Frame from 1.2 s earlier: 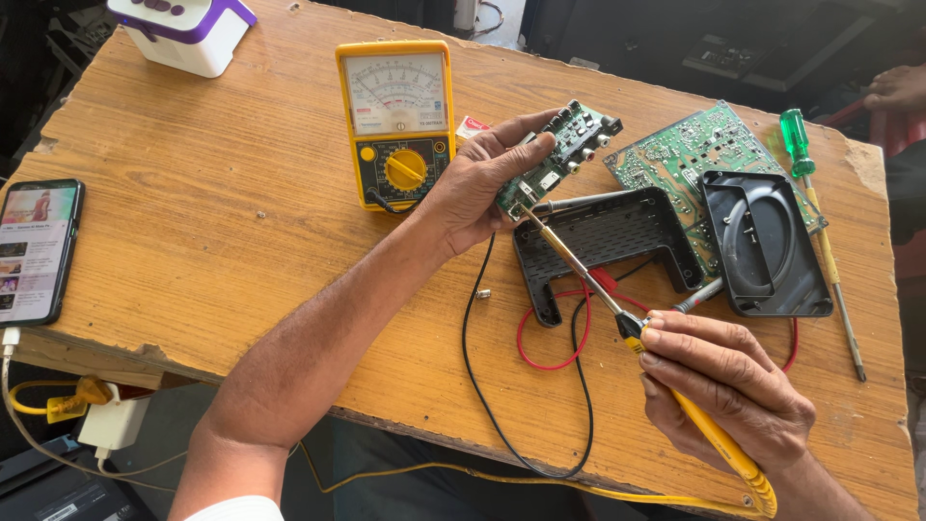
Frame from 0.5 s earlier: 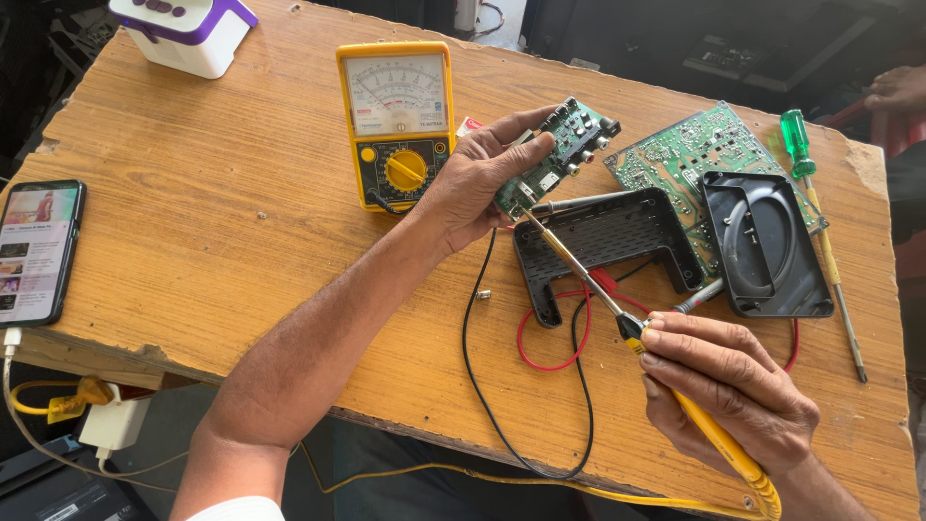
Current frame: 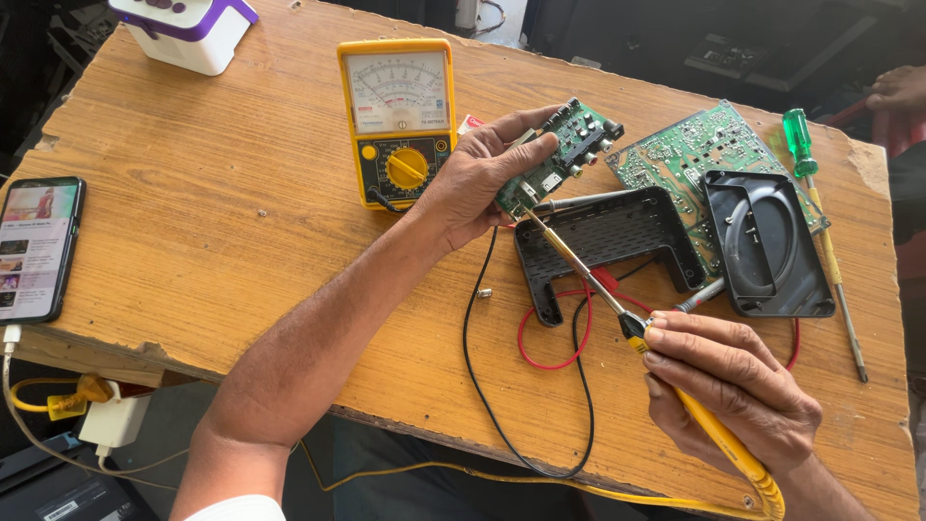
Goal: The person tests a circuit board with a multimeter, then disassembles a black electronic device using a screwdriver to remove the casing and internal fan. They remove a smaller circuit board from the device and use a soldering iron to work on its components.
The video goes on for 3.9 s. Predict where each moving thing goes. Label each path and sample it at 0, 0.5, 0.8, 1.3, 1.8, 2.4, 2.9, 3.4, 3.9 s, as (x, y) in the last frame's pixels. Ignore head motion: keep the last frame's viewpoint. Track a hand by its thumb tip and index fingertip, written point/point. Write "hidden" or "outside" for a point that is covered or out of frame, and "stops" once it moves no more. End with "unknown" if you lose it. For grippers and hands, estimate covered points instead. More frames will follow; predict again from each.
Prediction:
yellow soldering iron: (647, 346) (646, 349) (644, 350) (645, 354) (648, 351) (652, 349) (663, 327) stops
left hand: (548, 140)/(567, 112) (547, 143)/(563, 109) (547, 145)/(562, 104) (546, 146)/(560, 103) (549, 152)/(560, 101) (549, 155)/(559, 100) (554, 168)/(569, 108) stops
right hand: (648, 363)/(649, 352) (646, 370)/(649, 357) (647, 364)/(647, 353) (646, 362)/(649, 352) (650, 361)/(658, 349) (657, 359)/(665, 343) (680, 336)/(684, 322) stops

